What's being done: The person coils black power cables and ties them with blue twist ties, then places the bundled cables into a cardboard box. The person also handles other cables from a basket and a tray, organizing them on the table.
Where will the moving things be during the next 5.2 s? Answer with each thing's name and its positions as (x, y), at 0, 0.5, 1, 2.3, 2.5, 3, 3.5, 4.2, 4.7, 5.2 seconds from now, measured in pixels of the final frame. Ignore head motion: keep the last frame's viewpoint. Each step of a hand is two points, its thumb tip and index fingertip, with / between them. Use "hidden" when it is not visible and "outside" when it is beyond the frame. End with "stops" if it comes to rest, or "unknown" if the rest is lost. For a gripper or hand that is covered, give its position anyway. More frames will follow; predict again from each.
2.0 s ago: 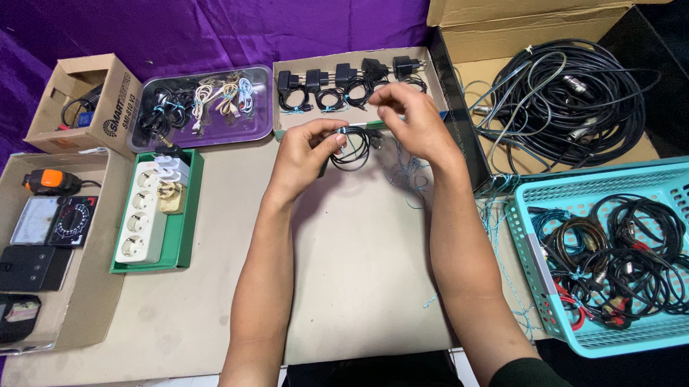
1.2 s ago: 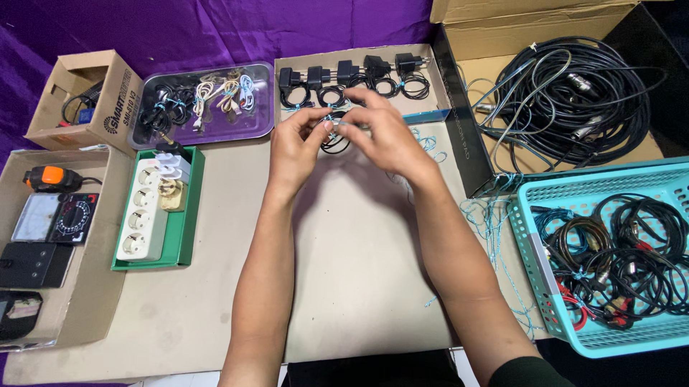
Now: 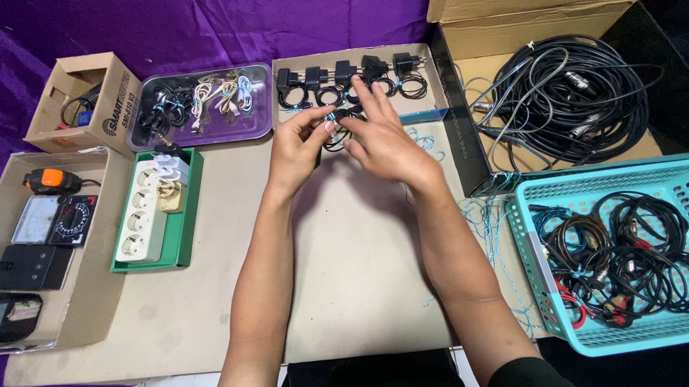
black adapter with coiled cable and blue tie: (335, 132) (332, 133) (356, 148) (340, 137) (352, 148) (343, 139) (328, 130) (327, 134) (335, 140) (334, 141)
left hand: (331, 124)/(334, 109) (326, 123)/(329, 106) (353, 149)/(359, 122) (337, 130)/(341, 114) (351, 149)/(358, 124) (336, 130)/(342, 112) (325, 120)/(327, 101) (325, 120)/(327, 104) (330, 122)/(338, 112) (326, 117)/(332, 119)
right hand: (345, 147)/(342, 125) (344, 126)/(349, 121) (361, 111)/(364, 111) (355, 127)/(358, 124) (368, 116)/(371, 113) (375, 104)/(372, 94) (332, 133)/(332, 118) (343, 121)/(331, 119) (341, 110)/(343, 113) (349, 105)/(340, 109)

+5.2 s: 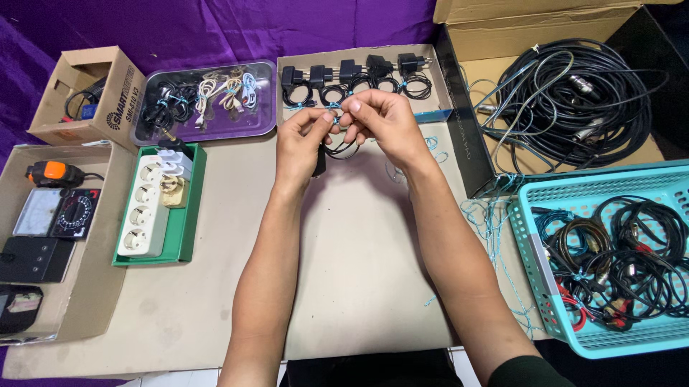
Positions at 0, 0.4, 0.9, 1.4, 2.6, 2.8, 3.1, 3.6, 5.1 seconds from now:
left hand: (329, 115)/(336, 117) (322, 112)/(327, 109) (319, 111)/(325, 108) (328, 115)/(332, 112) (337, 123)/(338, 118) (336, 122)/(338, 116) (340, 126)/(332, 119) (343, 125)/(334, 120) (331, 127)/(326, 127)
right hand: (353, 103)/(344, 107) (367, 98)/(361, 87) (340, 126)/(349, 115) (343, 118)/(346, 115) (346, 122)/(346, 114) (348, 119)/(347, 115) (348, 116)/(345, 123) (348, 115)/(346, 122) (346, 130)/(344, 117)

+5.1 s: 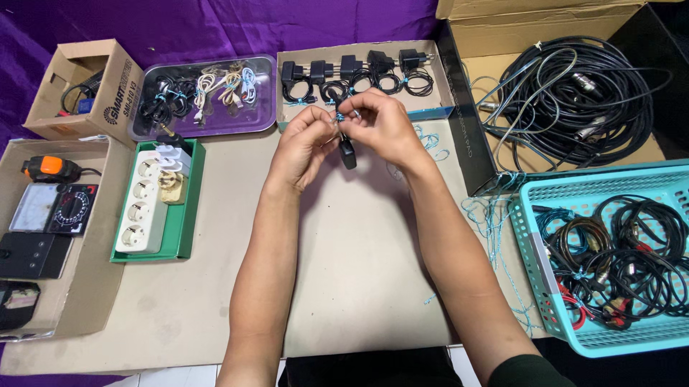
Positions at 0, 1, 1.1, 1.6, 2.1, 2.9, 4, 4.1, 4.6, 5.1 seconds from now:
black adapter with coiled cable and blue tie: (343, 142) (339, 150) (344, 154) (338, 140) (340, 136) (341, 132) (341, 129) (341, 127) (341, 123) (329, 118)
left hand: (330, 123)/(325, 122) (335, 138)/(341, 138) (335, 135)/(342, 133) (332, 119)/(335, 121) (335, 125)/(335, 123) (336, 124)/(336, 123) (333, 121)/(332, 119) (331, 120)/(331, 117) (331, 122)/(328, 120) (304, 105)/(305, 103)
right hand: (345, 126)/(344, 113) (345, 139)/(344, 131) (344, 133)/(345, 126) (342, 132)/(343, 123) (347, 123)/(345, 117) (346, 117)/(346, 115) (347, 109)/(353, 118) (351, 107)/(357, 114) (355, 101)/(361, 114) (350, 123)/(346, 103)

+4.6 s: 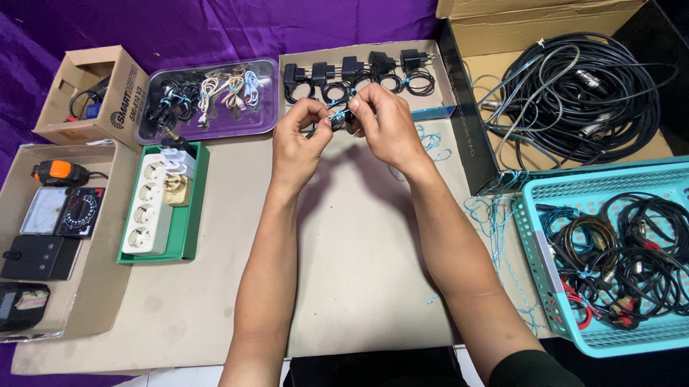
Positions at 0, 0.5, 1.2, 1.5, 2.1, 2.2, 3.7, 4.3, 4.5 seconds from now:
black adapter with coiled cable and blue tie: (339, 121) (327, 116) (334, 108) (345, 127) (346, 124) (342, 122) (315, 107) stops
left hand: (328, 121)/(326, 119) (301, 104)/(302, 102) (304, 112)/(316, 106) (327, 123)/(334, 125) (332, 130)/(333, 129) (328, 128)/(328, 128) (295, 114)/(298, 112) (294, 112)/(294, 116) (284, 108)/(285, 108)
right hand: (352, 99)/(358, 112) (348, 121)/(344, 101) (365, 98)/(360, 86) (361, 97)/(360, 91) (354, 101)/(358, 89) (352, 105)/(355, 89) (327, 97)/(315, 93) (325, 102)/(316, 100) (323, 91)/(317, 89)

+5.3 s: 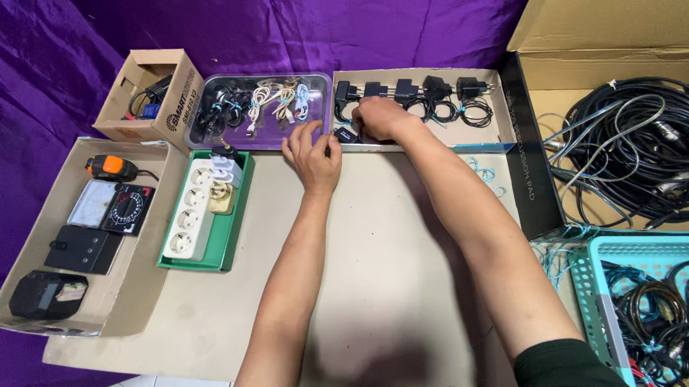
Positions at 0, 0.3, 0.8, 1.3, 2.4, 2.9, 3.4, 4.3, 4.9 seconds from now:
left hand: (333, 139)/(331, 141) (333, 139)/(330, 140) (333, 140)/(331, 130) (344, 143)/(339, 144) (335, 140)/(335, 137) (339, 142)/(340, 139) (347, 145)/(348, 142) (415, 160)/(417, 159) (655, 307)/(673, 301)
right hand: (367, 133)/(361, 126) (370, 111)/(368, 102) (358, 122)/(362, 117) (360, 122)/(361, 123) (367, 120)/(367, 119) (377, 144)/(375, 140) (417, 199)/(420, 192) (485, 276)/(490, 254) (683, 359)/outside

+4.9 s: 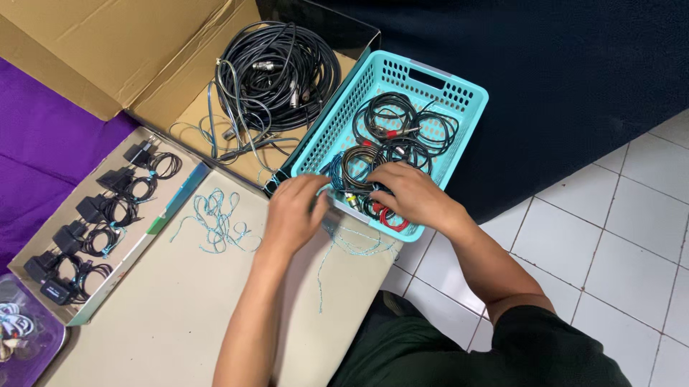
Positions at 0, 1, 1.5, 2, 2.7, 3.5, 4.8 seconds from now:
black adapter with coiled cable and blue tie: (79, 285) (79, 285) (79, 285) (68, 290) (53, 297) (51, 293) (77, 291)
left hand: (326, 194)/(325, 181) (218, 224)/(219, 213) (8, 333)/(1, 329) (24, 329)/(14, 322) (20, 326)/(13, 320) (17, 317)/outside (43, 317)/(43, 321)
right hand: (370, 197)/(367, 179) (299, 211)/(296, 200) (67, 290)/(71, 289) (41, 322)/(1, 304) (11, 297)/(6, 281) (9, 291)/(21, 301) (71, 279)/(62, 283)

